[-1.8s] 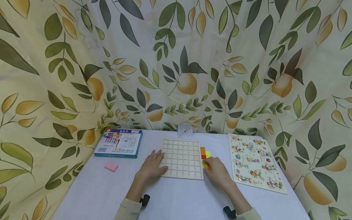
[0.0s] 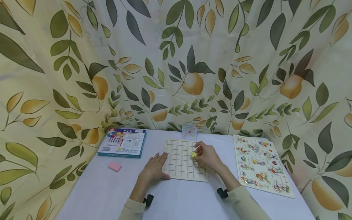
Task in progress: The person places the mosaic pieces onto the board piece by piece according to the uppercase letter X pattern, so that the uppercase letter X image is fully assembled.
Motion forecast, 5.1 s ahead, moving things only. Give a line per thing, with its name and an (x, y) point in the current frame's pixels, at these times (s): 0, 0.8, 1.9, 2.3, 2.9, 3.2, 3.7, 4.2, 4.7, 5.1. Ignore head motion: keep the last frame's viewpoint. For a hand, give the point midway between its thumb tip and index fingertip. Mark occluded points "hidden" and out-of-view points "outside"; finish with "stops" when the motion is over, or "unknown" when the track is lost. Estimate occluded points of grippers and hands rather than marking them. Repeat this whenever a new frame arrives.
yellow mosaic tile: (194, 155) (179, 147) (175, 146) stops
yellow mosaic tile: (209, 163) (209, 163) (209, 163) (209, 163) (209, 163) (209, 163) (210, 164) (210, 163) (200, 156) (188, 151)
right hand: (201, 152) (186, 145) (183, 143) (194, 144) (212, 156) (216, 161) (216, 163) (216, 159) (206, 152) (195, 148)

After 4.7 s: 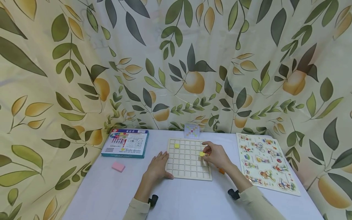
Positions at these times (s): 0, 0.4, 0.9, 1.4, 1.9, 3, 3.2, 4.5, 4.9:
yellow mosaic tile: (202, 155) (191, 151) (184, 151) stops
red mosaic tile: (212, 157) (212, 157) (212, 157) (212, 157) (212, 157) (211, 157) (211, 157) (204, 153) (193, 153)
right hand: (209, 151) (198, 148) (191, 147) (189, 147) (193, 149) (218, 155) (218, 156) (209, 152) (199, 152)

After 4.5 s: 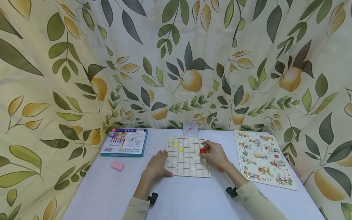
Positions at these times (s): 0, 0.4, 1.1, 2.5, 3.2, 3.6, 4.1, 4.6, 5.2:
red mosaic tile: (202, 151) (192, 151) (187, 153) stops
yellow mosaic tile: (216, 156) (216, 156) (216, 156) hidden (217, 157) (216, 158) (211, 157) (200, 157) (193, 159)
right hand: (208, 149) (198, 149) (192, 152) (214, 151) (224, 157) (224, 156) (219, 153) (208, 153) (201, 154)

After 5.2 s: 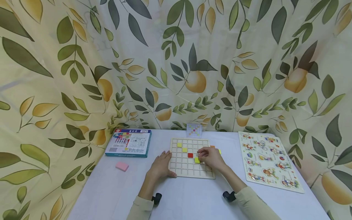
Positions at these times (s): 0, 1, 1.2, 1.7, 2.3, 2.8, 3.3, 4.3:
yellow mosaic tile: (219, 151) hidden hidden (218, 151) (219, 150) (210, 154) (205, 160) (203, 166)
right hand: (204, 155) (215, 151) (219, 150) (225, 151) (226, 148) (218, 152) (211, 158) (211, 164)

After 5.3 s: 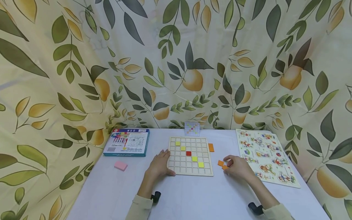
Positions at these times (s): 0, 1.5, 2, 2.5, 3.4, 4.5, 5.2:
orange mosaic tile: (225, 167) (203, 145) (199, 144) stops
orange mosaic tile: (221, 163) (221, 163) (221, 163) (221, 163) (221, 163) (218, 160) (207, 152)
right hand: (230, 166) (209, 143) (206, 143) (206, 143) (213, 146) (225, 158) (214, 149)

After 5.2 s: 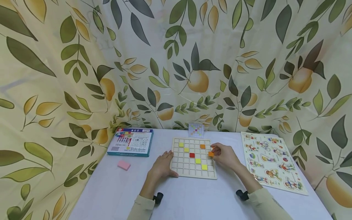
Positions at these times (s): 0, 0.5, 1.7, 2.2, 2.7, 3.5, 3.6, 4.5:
orange mosaic tile: (211, 154) (202, 151) (197, 150) (197, 150) (197, 150) (197, 150) hidden hidden
orange mosaic tile: (215, 152) (215, 152) (215, 152) (216, 154) (214, 150) (196, 154) (193, 155) (187, 160)
right hand: (218, 152) (209, 149) (221, 150) (223, 152) (219, 148) (202, 152) (199, 153) (192, 158)

